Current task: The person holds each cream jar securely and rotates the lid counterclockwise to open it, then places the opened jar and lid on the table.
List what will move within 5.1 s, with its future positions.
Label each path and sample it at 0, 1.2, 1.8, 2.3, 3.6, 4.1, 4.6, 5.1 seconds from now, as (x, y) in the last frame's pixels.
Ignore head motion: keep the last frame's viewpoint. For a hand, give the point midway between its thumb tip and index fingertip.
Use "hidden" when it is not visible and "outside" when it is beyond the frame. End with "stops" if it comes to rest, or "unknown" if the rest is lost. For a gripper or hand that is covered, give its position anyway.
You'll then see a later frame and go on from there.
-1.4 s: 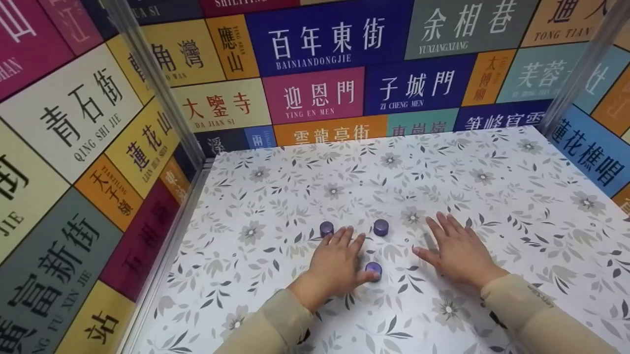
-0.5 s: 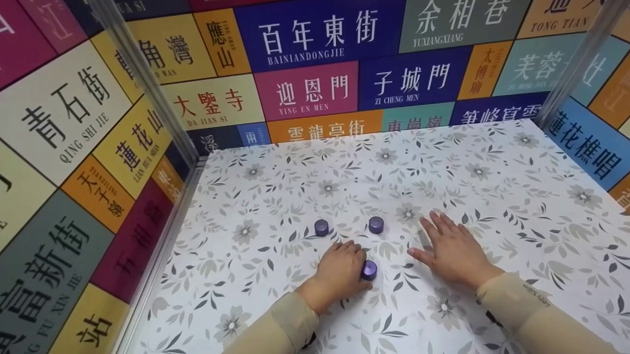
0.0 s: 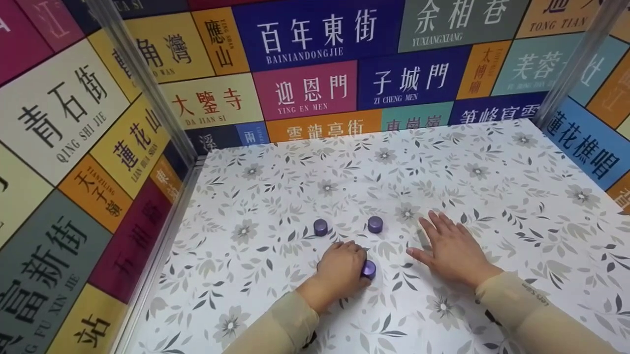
right hand: (420, 229) (381, 260) (381, 260) (381, 260) (381, 259) (379, 257) (382, 257) (384, 257)

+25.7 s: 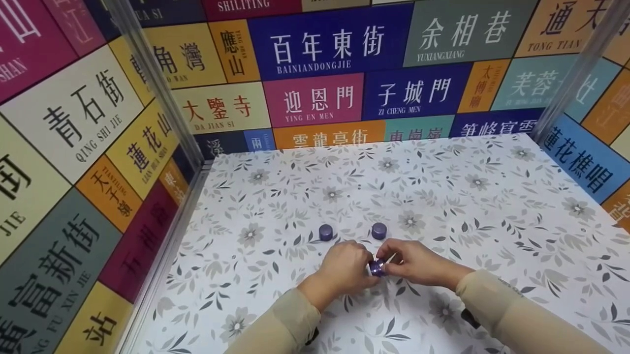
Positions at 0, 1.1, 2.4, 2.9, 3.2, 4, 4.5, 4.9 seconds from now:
round purple jar lid: (382, 265) (382, 265) (389, 262) (393, 263) stops
right hand: (386, 261) (386, 260) (393, 256) (397, 256) stops

